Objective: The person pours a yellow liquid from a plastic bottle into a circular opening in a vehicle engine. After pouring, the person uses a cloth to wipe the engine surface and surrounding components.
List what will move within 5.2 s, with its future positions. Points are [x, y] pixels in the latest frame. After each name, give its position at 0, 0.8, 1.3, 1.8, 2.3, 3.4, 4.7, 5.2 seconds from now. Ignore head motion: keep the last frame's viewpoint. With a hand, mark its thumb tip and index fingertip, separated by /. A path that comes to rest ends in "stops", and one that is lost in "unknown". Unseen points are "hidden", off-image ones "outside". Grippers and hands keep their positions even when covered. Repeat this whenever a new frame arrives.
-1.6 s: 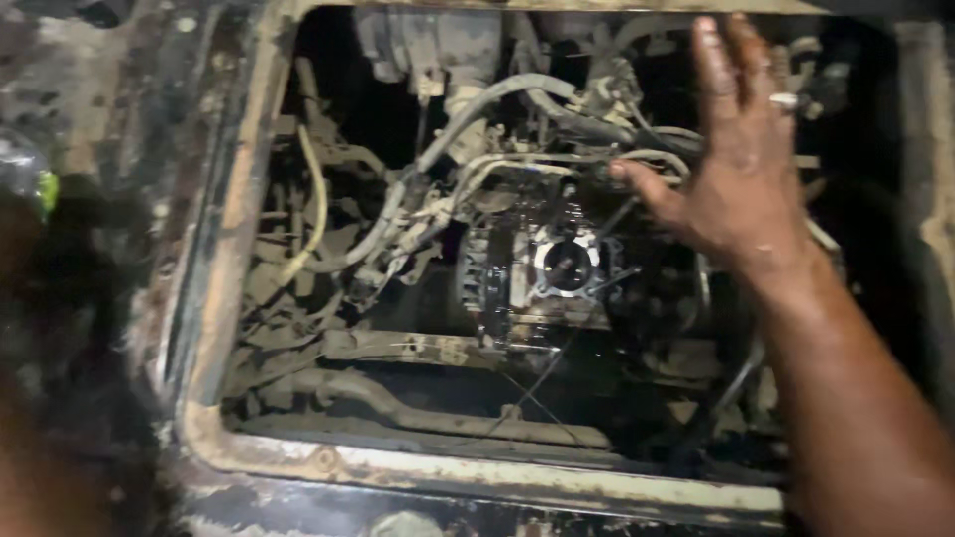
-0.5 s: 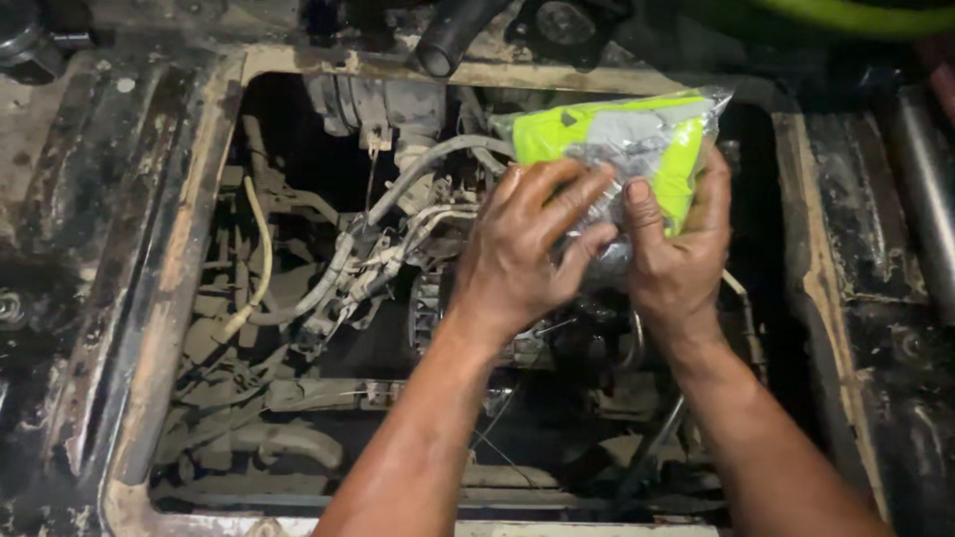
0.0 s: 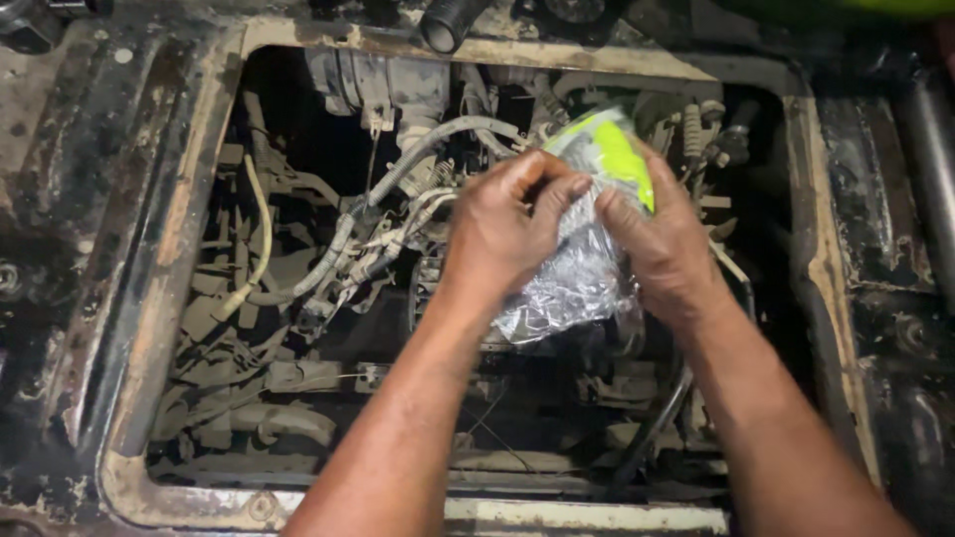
clear plastic bag of colourful rags: [582, 239] [524, 226] [598, 176] [434, 130] [480, 168] [532, 263] [544, 289] [606, 320]
grey cloth rag: hidden hidden hidden hidden hidden hidden [572, 233] [621, 200]
left hand: [579, 182]/[571, 176] [477, 168]/[456, 172] [486, 153]/[531, 145] [442, 140]/[381, 83] [485, 195]/[448, 107] [538, 298]/[545, 187] [566, 269]/[574, 211] [595, 268]/[594, 235]
right hand: [597, 203]/[614, 145] [549, 230]/[537, 176] [656, 173]/[660, 120] [620, 203]/[629, 163] [612, 198]/[623, 169] [576, 228]/[582, 224] [573, 238]/[576, 219] [656, 168]/[638, 180]

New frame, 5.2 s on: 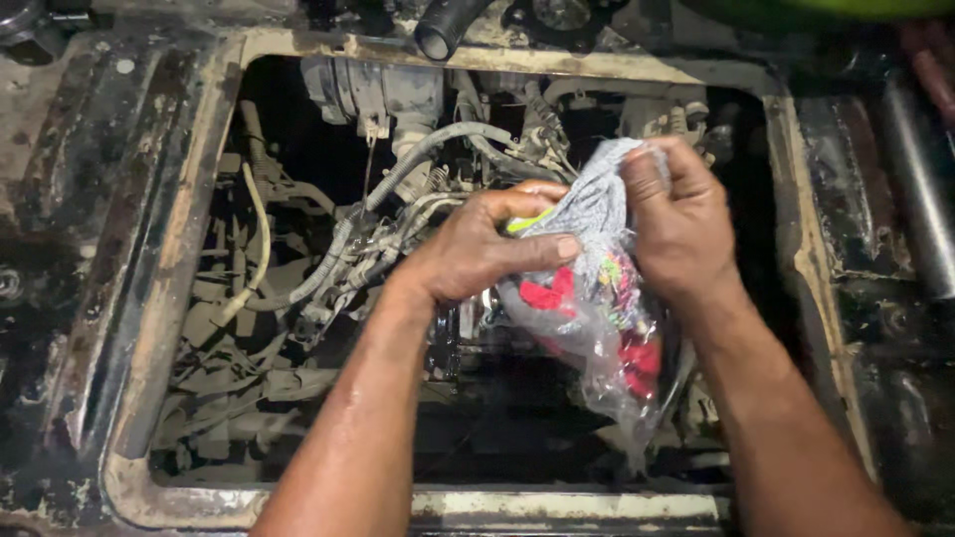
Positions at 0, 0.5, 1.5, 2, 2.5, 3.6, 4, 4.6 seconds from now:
clear plastic bag of colourful rags: [589, 313] [580, 348] hidden hidden hidden hidden hidden hidden
grey cloth rag: [600, 194] [632, 207] [677, 207] [585, 192] [647, 179] [501, 470] [544, 346] [465, 341]
left hand: [576, 261]/[577, 230] [588, 331]/[584, 283] unknown
right hand: [632, 161]/[616, 173] [704, 115]/[689, 151] [744, 115]/[699, 129] [674, 194]/[627, 191] [716, 154]/[658, 138] [521, 401]/[524, 373] [509, 365]/[509, 332] [439, 364]/[441, 335]

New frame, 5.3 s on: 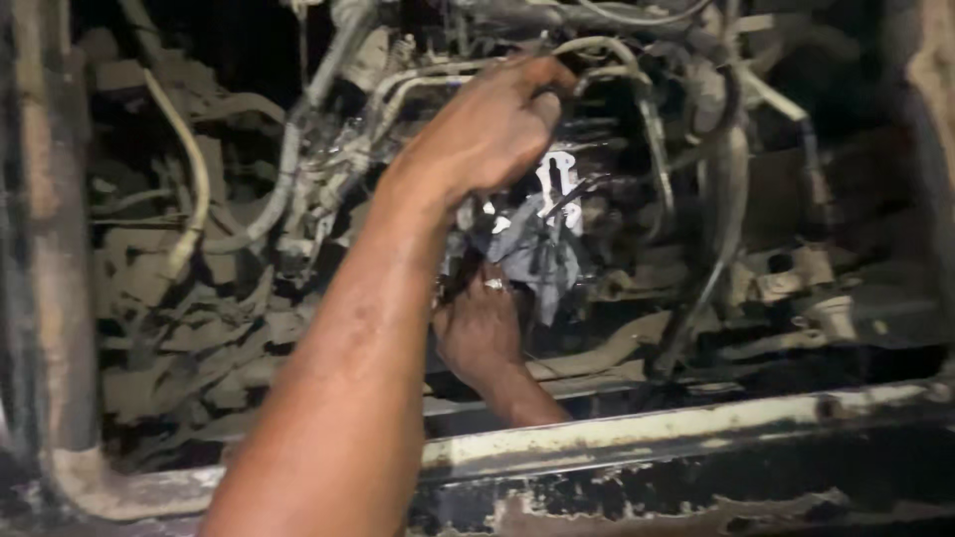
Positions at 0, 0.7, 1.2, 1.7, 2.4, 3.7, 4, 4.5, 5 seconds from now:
grey cloth rag: [530, 251] [468, 236] [458, 234] [460, 236] [460, 235] [483, 245] [532, 252] [507, 245] [525, 254]
left hand: [547, 102]/[563, 82] [530, 112]/[559, 76] [527, 109]/[554, 68] [536, 99]/[560, 67] [526, 116]/[554, 82] [531, 112]/[554, 76] [543, 110]/[566, 85] [541, 102]/[561, 73] [550, 106]/[564, 78]
right hand: [440, 307]/[468, 293] [383, 243]/[415, 191] [368, 227]/[404, 180] [372, 230]/[402, 179] [384, 285]/[411, 221] [443, 298]/[477, 248] [413, 306]/[454, 242] [476, 276]/[480, 253] [505, 278]/[551, 244]

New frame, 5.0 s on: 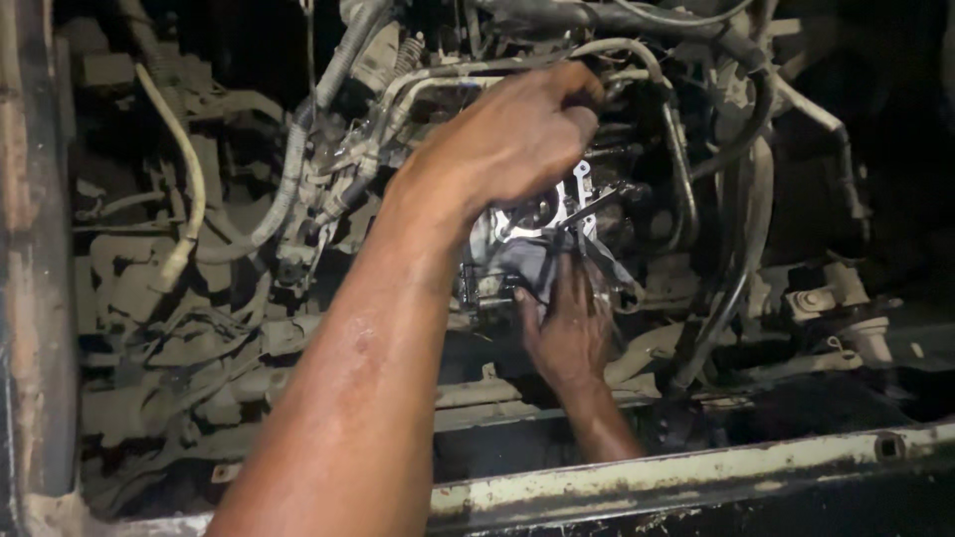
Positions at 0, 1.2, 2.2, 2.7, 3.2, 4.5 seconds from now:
grey cloth rag: [545, 265] [608, 279] hidden hidden hidden [610, 156]
left hand: [587, 118]/[598, 88] [578, 142]/[584, 87] [584, 132]/[588, 87] [587, 133]/[590, 92] [580, 127]/[585, 89] [566, 151]/[580, 110]
right hand: [525, 291]/[571, 255] [603, 211]/[606, 190] [569, 167]/[562, 143] [559, 137]/[550, 127] [578, 182]/[570, 163] [603, 171]/[607, 152]

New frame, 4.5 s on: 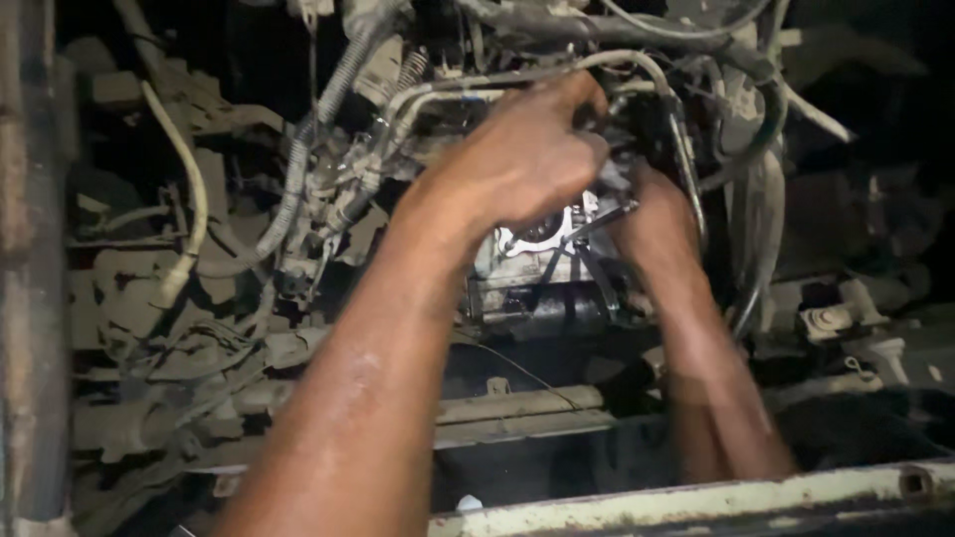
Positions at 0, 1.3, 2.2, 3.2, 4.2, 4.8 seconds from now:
grey cloth rag: [616, 172] [618, 204] [551, 316] [522, 280] [520, 282] [493, 283]
left hand: [572, 175]/[586, 130] [592, 168]/[587, 108] [598, 174]/[592, 88] [605, 163]/[598, 102] [594, 170]/[599, 100] [606, 166]/[599, 104]
right hand: [609, 187]/[614, 168] [602, 238]/[602, 229] [541, 333]/[545, 316] [408, 260]/[440, 228] [406, 268]/[438, 244] [404, 265]/[435, 245]

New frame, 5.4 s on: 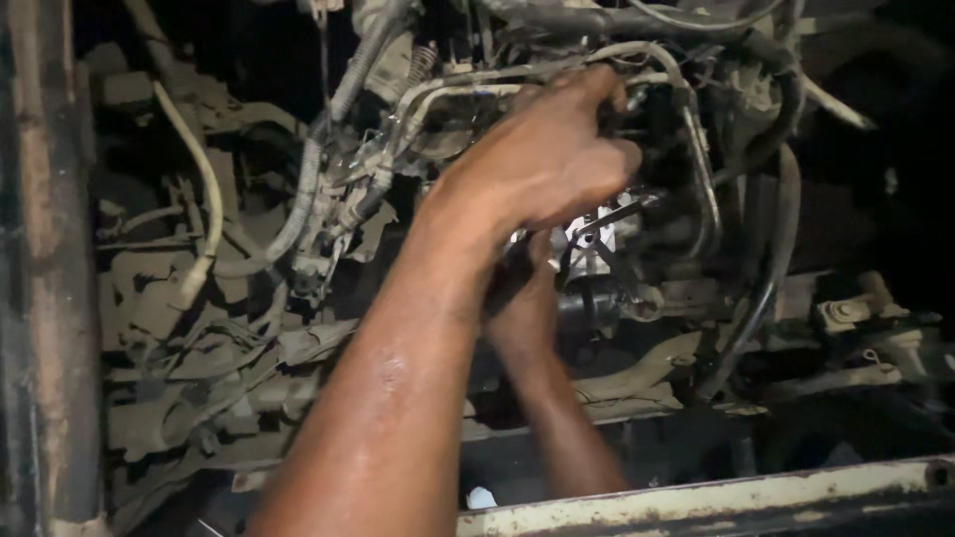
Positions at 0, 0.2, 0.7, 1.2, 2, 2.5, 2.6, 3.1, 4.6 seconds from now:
grey cloth rag: [510, 268] [505, 272] [520, 279] [585, 255] [704, 133] [610, 196] [599, 199] [579, 204] [538, 191]
left hand: [615, 167]/[608, 88] [609, 169]/[601, 97] [609, 172]/[599, 93] [619, 166]/[603, 106] [599, 158]/[603, 89] [600, 143]/[614, 86] [603, 136]/[613, 88] [591, 115]/[605, 64] [522, 153]/[536, 146]
right hand: [484, 258]/[543, 199] [492, 279]/[536, 220] [541, 310]/[542, 282] [610, 222]/[600, 197] [800, 102]/[815, 73] [604, 130]/[590, 129] [583, 148]/[574, 144] [594, 158]/[575, 120] [599, 360]/[607, 327]

